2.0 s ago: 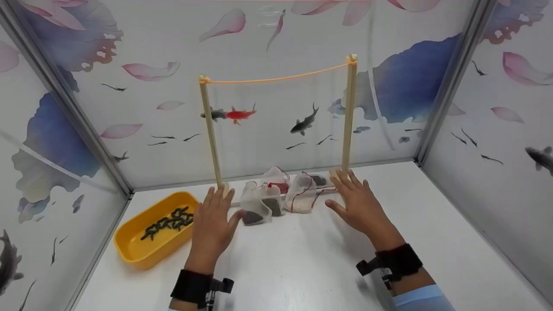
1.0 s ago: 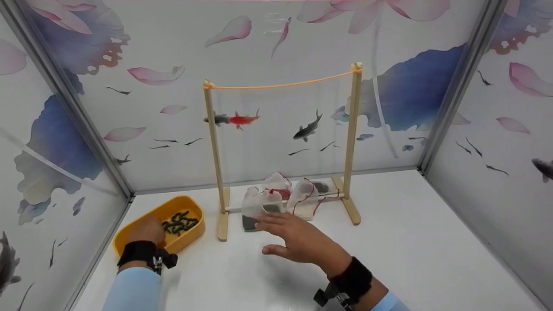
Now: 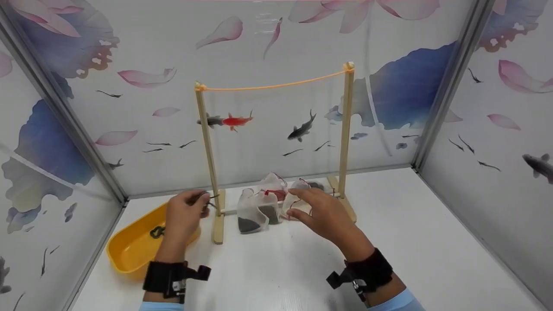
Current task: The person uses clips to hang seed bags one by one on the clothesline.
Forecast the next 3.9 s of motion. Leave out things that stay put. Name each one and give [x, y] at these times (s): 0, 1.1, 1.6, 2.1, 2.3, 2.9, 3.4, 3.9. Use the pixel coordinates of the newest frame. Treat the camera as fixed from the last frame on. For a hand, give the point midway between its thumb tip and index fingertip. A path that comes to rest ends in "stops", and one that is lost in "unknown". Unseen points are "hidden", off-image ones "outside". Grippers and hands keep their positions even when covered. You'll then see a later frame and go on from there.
mesh bag of black seeds: [249, 213] [255, 215] [253, 220] [241, 173] [240, 143] [239, 126] [242, 139] [251, 138]
dark green clip: [208, 200] [288, 198] [294, 197] [288, 162] [274, 110] [246, 97] [247, 110] [247, 110]
left hand: [214, 195] [257, 196] [250, 199] [242, 159] [236, 128] [240, 105] [238, 122] [211, 175]
right hand: [293, 203] [297, 199] [304, 195] [300, 161] [288, 110] [255, 89] [260, 106] [290, 163]

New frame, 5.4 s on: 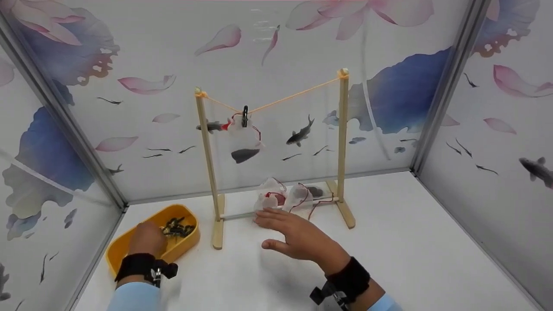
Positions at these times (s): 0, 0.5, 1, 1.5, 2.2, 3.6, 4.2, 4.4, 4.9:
mesh bag of green seeds: [268, 203] [268, 203] [268, 203] [269, 210] [271, 215] [223, 135] [228, 138] [231, 141] [237, 153]
dark green clip: hidden [185, 200] [281, 201] [292, 207] [300, 200] [240, 99] [233, 107] [235, 111] [237, 122]
right hand: [262, 233] [277, 214] [294, 200] [300, 206] [308, 203] [248, 93] [235, 103] [238, 108] [272, 132]

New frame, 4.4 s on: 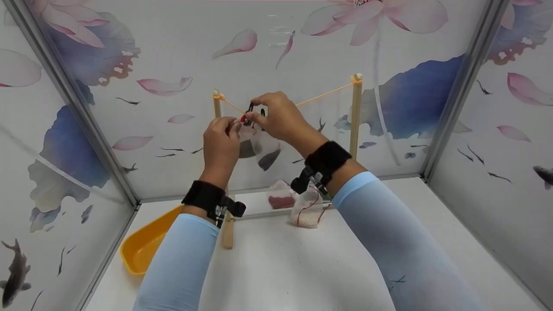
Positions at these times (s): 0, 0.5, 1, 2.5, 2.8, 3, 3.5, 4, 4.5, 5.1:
mesh bag of green seeds: [246, 143] [251, 155] stops
dark green clip: hidden hidden hidden hidden hidden [182, 209] [246, 196] [294, 204] [303, 201] [314, 197]
left hand: [244, 123] [248, 143] [238, 172] unknown
right hand: [253, 111] [286, 135] [298, 192] unknown

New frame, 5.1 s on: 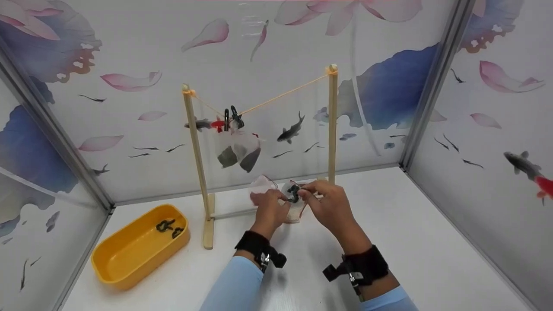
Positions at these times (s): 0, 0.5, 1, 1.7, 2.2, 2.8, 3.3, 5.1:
mesh bag of white seeds: [293, 211] [297, 210] [287, 217] [212, 193] [195, 149] [201, 142] [208, 151] [214, 147]
dark green clip: [294, 193] [295, 192] [294, 193] [282, 188] [236, 109] [215, 107] [221, 121] [221, 122]
left hand: [292, 202] [293, 200] [282, 200] [220, 164] [205, 121] [212, 109] [215, 119] unknown
right hand: [303, 193] [306, 193] [305, 192] [292, 183] [248, 106] [223, 99] [228, 108] [248, 235]

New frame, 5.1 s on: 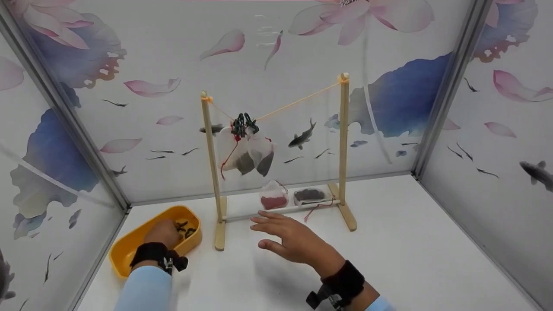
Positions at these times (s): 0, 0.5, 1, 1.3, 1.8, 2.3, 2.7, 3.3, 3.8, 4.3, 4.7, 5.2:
mesh bag of gray seeds: [309, 195] [309, 195] [309, 195] [309, 195] [309, 195] [309, 195] [309, 195] [309, 195] [306, 196] [285, 226] [284, 227] [289, 222]
dark green clip: hidden hidden [175, 229] [182, 203] [279, 205] [299, 202] [324, 190] [324, 190] [326, 190] [320, 193] stops
right hand: [259, 237] [263, 234] [278, 221] [298, 207] [296, 208] [304, 205] [330, 189] [330, 189] [334, 186] [327, 189] stops

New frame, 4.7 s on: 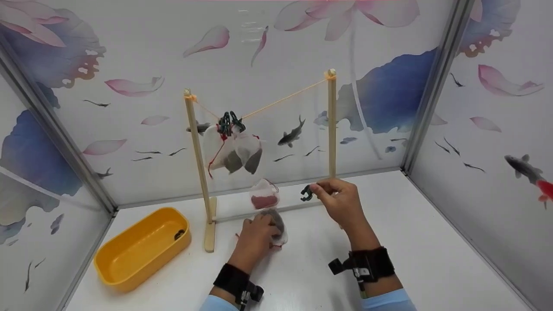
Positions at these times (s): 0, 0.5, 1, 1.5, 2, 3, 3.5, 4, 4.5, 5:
mesh bag of gray seeds: [274, 226] [278, 221] [265, 168] [261, 143] [263, 145] [270, 152] stops
dark green clip: [307, 193] [308, 191] [297, 165] [271, 101] [261, 117] [265, 122] stops
dark green clip: [179, 234] [179, 234] [179, 234] [179, 234] [179, 234] [179, 234] [179, 234] [179, 230] [221, 199] [277, 195]
left hand: [285, 240] [280, 206] [267, 152] [259, 123] [261, 124] [190, 195] unknown
right hand: [314, 188] [315, 187] [307, 158] [276, 94] [265, 109] [271, 197] [242, 242] [255, 230] [273, 210] [284, 196]

